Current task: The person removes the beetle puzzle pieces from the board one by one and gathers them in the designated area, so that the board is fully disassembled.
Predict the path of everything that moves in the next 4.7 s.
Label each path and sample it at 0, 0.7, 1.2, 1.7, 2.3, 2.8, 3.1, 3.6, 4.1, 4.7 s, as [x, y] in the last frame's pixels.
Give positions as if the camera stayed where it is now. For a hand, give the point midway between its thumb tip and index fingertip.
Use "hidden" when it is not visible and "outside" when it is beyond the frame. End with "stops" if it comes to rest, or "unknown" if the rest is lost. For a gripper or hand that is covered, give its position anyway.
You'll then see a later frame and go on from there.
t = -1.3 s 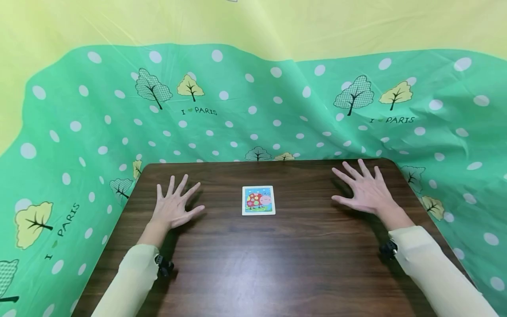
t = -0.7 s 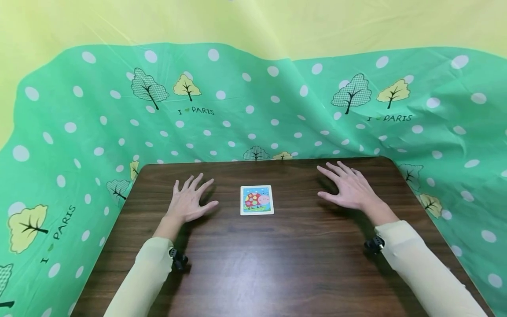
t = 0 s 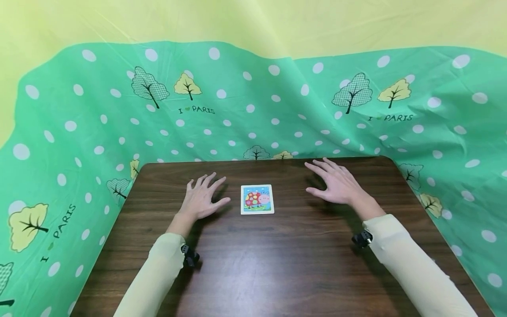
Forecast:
left hand: [234, 189] [248, 190] [257, 193] [265, 195] [269, 196] [270, 199] stops
right hand: [315, 177] [295, 178] [284, 178] [278, 182] [274, 188] [274, 190] [275, 191] [275, 192] stops

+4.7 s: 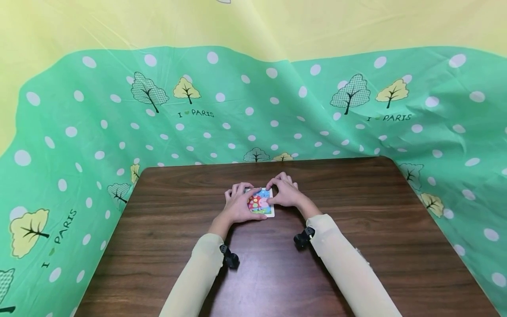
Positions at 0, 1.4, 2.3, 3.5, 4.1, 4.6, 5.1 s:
light blue corner puzzle piece: [265, 194] [265, 194] [265, 194] [265, 192] [267, 190] [277, 186] [290, 182]
right hand: [274, 197] [274, 196] [274, 195] [275, 192] [278, 189] [288, 186] [301, 182]

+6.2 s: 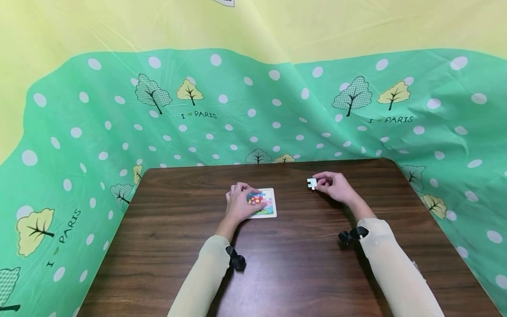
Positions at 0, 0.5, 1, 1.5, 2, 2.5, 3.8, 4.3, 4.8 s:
left hand: [271, 200] [271, 199] [271, 199] [271, 199] [270, 199] [269, 199] [265, 204] stops
right hand: [323, 184] [326, 184] [327, 184] [326, 184] [323, 182] [308, 183] [268, 194] stops

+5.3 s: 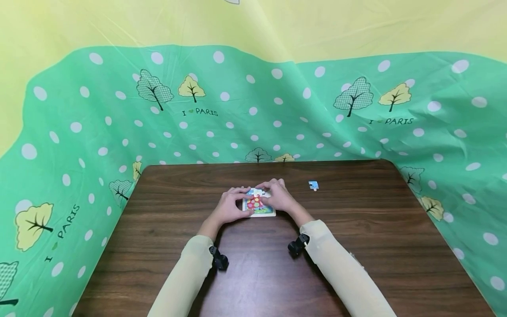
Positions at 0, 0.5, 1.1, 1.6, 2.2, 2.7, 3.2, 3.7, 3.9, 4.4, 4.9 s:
blue edge puzzle piece with red tab: [257, 192] [258, 192] [258, 191] [262, 187] [271, 182] [282, 179] [292, 179] [300, 181] stops
right hand: [266, 195] [266, 194] [267, 193] [269, 188] [279, 184] [290, 181] [301, 180] [309, 182] stops

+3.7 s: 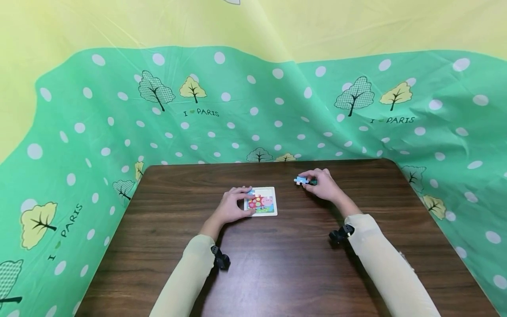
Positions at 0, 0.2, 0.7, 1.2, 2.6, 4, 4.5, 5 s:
right hand: [309, 181] [309, 182] [309, 185] [309, 184] [306, 183] [277, 188] [267, 189] [262, 192]

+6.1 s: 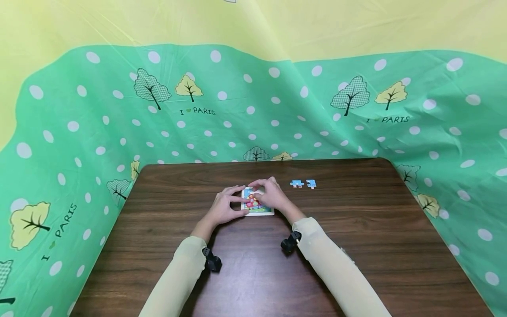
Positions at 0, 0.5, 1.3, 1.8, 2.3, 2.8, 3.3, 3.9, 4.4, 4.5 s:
light blue corner puzzle piece: [248, 193] [247, 192] [247, 191] [247, 191] [246, 191] [246, 191] [248, 191] [252, 187] [260, 183] [262, 183]
right hand: [259, 192] [260, 191] [259, 190] [258, 191] [256, 192] [256, 193] [258, 192] [261, 186] [269, 182] [271, 182]

